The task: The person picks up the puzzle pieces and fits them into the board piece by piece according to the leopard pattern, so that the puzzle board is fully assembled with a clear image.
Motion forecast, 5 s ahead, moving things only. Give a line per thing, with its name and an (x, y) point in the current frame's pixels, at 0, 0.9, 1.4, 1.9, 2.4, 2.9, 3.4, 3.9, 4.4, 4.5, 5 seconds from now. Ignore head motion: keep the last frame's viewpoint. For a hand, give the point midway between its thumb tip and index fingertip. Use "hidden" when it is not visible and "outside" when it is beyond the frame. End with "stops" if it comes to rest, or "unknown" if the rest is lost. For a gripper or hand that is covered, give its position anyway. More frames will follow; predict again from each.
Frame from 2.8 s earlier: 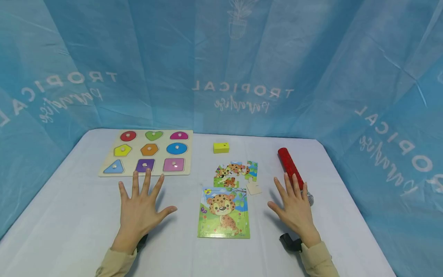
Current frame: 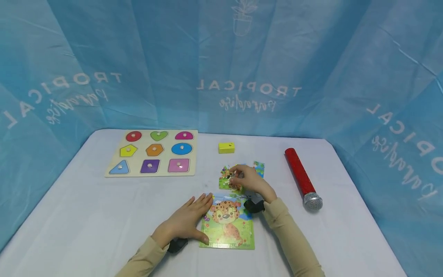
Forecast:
leopard face puzzle piece: (237, 172) (244, 169) (236, 194) (227, 215) (229, 219) stops
butterfly and leopard cheek puzzle piece: (226, 172) (226, 172) (226, 172) (226, 172) (226, 172) (226, 172) (226, 172) (228, 172) (232, 171) (231, 169) (216, 215)
right hand: (224, 178) (235, 171) (227, 191) (222, 206) (221, 206) (219, 205) (224, 188) (227, 172) (232, 171) (231, 173) (216, 211)

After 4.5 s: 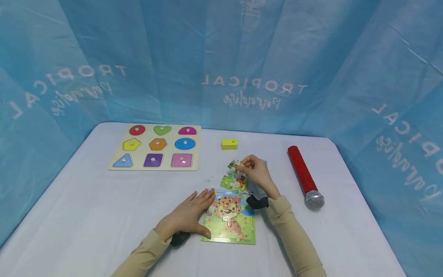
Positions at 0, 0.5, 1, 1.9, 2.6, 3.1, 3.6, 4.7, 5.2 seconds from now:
butterfly and leopard cheek puzzle piece: (235, 166) (218, 211) (217, 211) (215, 212) stops
sun and sky corner puzzle piece: (247, 166) (247, 166) (247, 166) (247, 166) (247, 166) (248, 165) (252, 165) (216, 197) (216, 196)
right hand: (234, 169) (219, 207) (214, 209) (216, 207) (218, 197) (241, 165) (245, 162) (210, 193) (212, 191)

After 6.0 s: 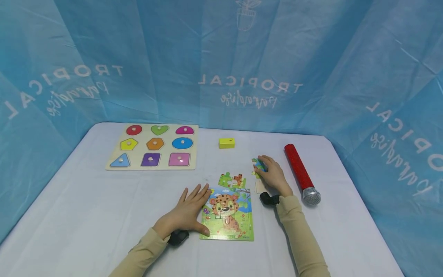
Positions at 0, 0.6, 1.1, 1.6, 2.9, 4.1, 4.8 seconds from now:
sky and leaves corner puzzle piece: (258, 162) (264, 169) (247, 181) (241, 195) stops
blue and green edge puzzle piece: (257, 172) (257, 172) (257, 172) (257, 172) (264, 182) (241, 210) (240, 212)
right hand: (252, 163) (256, 169) (242, 179) (236, 194) (258, 181) (234, 205) (236, 192)

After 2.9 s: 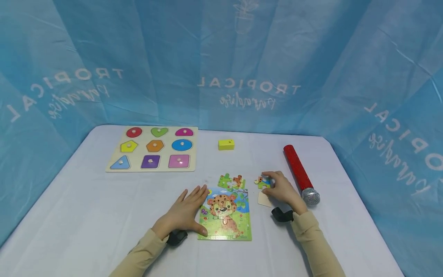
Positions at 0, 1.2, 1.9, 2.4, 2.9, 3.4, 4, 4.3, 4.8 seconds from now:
blue and green edge puzzle piece: (263, 182) (240, 211) stops
leopard paws puzzle piece: (237, 182) (237, 182) (237, 182) (238, 184) (248, 183) (252, 180) (233, 216) (228, 220) (225, 227)
right hand: (257, 182) (233, 206) (235, 193) (234, 183) (243, 183) (251, 179) (231, 210) (228, 216) (226, 221)

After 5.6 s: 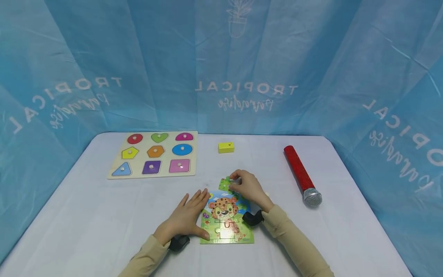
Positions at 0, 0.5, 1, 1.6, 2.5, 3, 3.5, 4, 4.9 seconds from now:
green grass corner puzzle piece: (226, 184) (226, 183) (224, 185) (214, 224) (214, 231) stops
right hand: (224, 183) (219, 177) (220, 179) (207, 217) (206, 221) (222, 201) (260, 195) (258, 199) (260, 199)

